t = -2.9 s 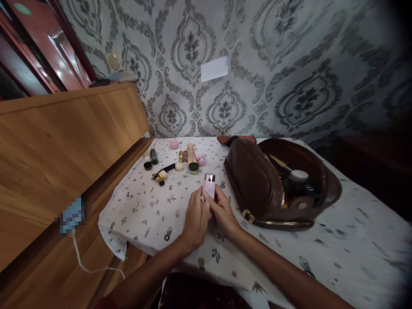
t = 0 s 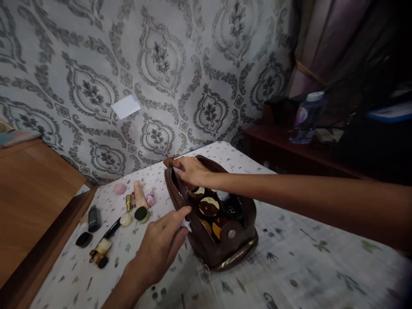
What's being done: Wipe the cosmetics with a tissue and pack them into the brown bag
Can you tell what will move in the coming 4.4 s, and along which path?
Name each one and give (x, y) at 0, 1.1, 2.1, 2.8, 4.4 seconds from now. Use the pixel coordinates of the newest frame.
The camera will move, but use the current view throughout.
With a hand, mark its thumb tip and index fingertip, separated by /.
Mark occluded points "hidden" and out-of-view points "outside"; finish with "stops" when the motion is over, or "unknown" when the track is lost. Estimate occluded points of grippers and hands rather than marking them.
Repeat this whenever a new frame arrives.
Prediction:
white tissue: (185, 223) (185, 226) (163, 240) (134, 250) hidden
left hand: (184, 227)/(192, 210) (185, 229)/(192, 208) (167, 238)/(172, 233) (134, 235)/(136, 245) (71, 216)/(70, 216)
right hand: (177, 172)/(176, 174) (180, 155)/(178, 162) (208, 283)/(202, 293) (123, 270)/(120, 272) (132, 259)/(133, 257)

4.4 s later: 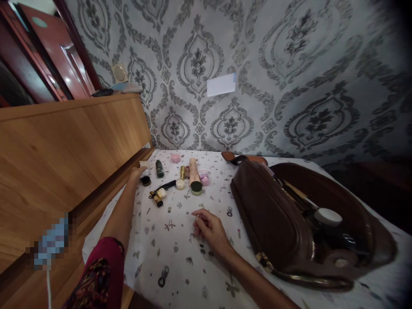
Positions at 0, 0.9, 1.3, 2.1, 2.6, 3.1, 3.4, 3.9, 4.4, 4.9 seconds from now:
white tissue: hidden hidden hidden hidden (175, 209) (194, 212) (201, 205) (196, 226) (195, 227) (202, 230)
cream tube with white cap: (145, 165) (205, 226) (204, 227) (199, 228) (200, 220) (202, 207) (207, 212) (201, 222) (198, 224) (192, 221)
left hand: (146, 160)/(144, 160) (203, 215)/(205, 209) (199, 219)/(194, 221) unknown
right hand: (195, 217)/(192, 216) (205, 234)/(203, 217) (202, 236)/(202, 224) (194, 239)/(195, 223) (199, 233)/(202, 217) (202, 227)/(205, 216) (205, 229)/(206, 215) (204, 231)/(204, 219) (206, 234)/(203, 223) (205, 235)/(204, 227)

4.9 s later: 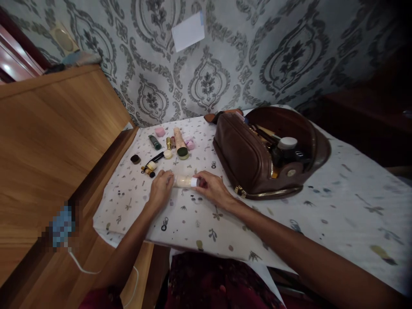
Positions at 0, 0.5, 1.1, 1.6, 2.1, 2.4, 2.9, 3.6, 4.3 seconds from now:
white tissue: (189, 183) (196, 184) (173, 182) (181, 184) (189, 186) (179, 172) (173, 167) (180, 180) (183, 184)
cream tube with white cap: (184, 182) (175, 180) (185, 183) (181, 183) (192, 182) (185, 175) (184, 171) (193, 161) (202, 175)
left hand: (172, 177)/(175, 178) (192, 187)/(196, 176) (172, 181)/(176, 174) (169, 173)/(174, 172) (186, 185)/(191, 177) (178, 174)/(180, 164) (173, 163)/(173, 159) (190, 179)/(185, 168) (185, 162)/(184, 162)
right hand: (195, 188)/(193, 181) (196, 185)/(193, 181) (195, 188)/(191, 181) (194, 188)/(191, 188) (192, 184)/(193, 182) (193, 176)/(197, 182) (192, 179)/(196, 182) (191, 180)/(190, 176) (202, 191)/(195, 173)

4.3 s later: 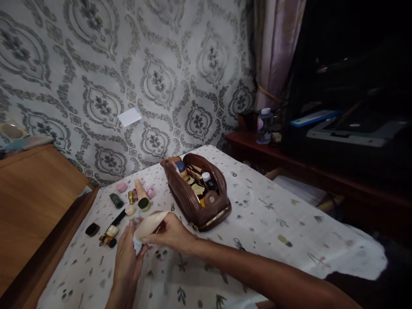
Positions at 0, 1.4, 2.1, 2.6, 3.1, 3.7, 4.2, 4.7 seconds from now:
white tissue: (138, 241) (176, 162) (173, 165) (173, 166) (174, 165) (170, 156) (154, 142) (154, 134)
cream tube with white cap: (150, 225) (186, 142) (177, 149) (174, 160) (176, 154) (177, 139) (168, 137) (166, 138)
left hand: (135, 217)/(138, 216) (180, 162)/(174, 167) (174, 167)/(173, 171) (173, 168)/(171, 172) (174, 167)/(172, 172) (176, 154)/(174, 157) (163, 135)/(153, 130) (164, 131)/(158, 133)
right hand: (141, 244)/(140, 227) (187, 135)/(187, 140) (178, 141)/(178, 143) (175, 151)/(169, 150) (177, 145)/(173, 145) (184, 132)/(183, 131) (180, 141)/(177, 136) (176, 146)/(174, 145)

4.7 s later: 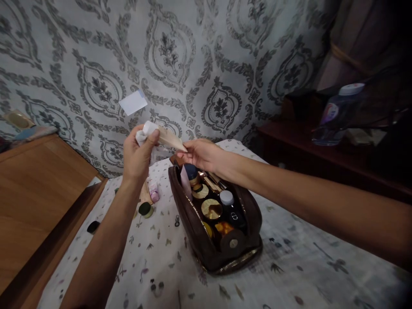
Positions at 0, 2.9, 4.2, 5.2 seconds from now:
white tissue: (145, 134) (176, 167) (161, 173) (146, 217)
cream tube with white cap: (166, 137) (177, 177) hidden hidden
left hand: (160, 129)/(153, 130) (179, 176)/(177, 172) (169, 172)/(169, 171) (150, 216)/(152, 213)
right hand: (183, 147)/(179, 146) (185, 178)/(187, 175) (199, 162)/(199, 165) (159, 257)/(155, 258)

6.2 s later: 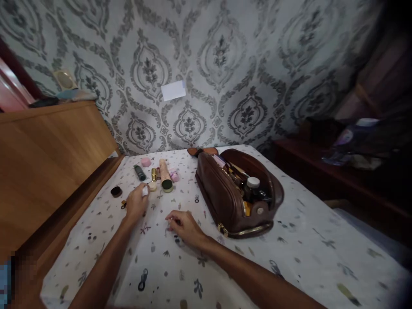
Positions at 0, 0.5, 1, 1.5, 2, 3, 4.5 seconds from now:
white tissue: (145, 191) (151, 199) (159, 208) (169, 219) (172, 187) (174, 215) (174, 224)
dark green bottle: (140, 173) (140, 173) (154, 186) (179, 209) (177, 214) (180, 212) (180, 213)
left hand: (146, 190)/(149, 187) (144, 170)/(136, 173) unknown
right hand: (169, 220)/(164, 222) (172, 221)/(165, 221) (171, 219)/(165, 220) (182, 201)/(176, 201) (172, 215)/(173, 205) (180, 215)/(176, 201) (185, 213)/(185, 208)

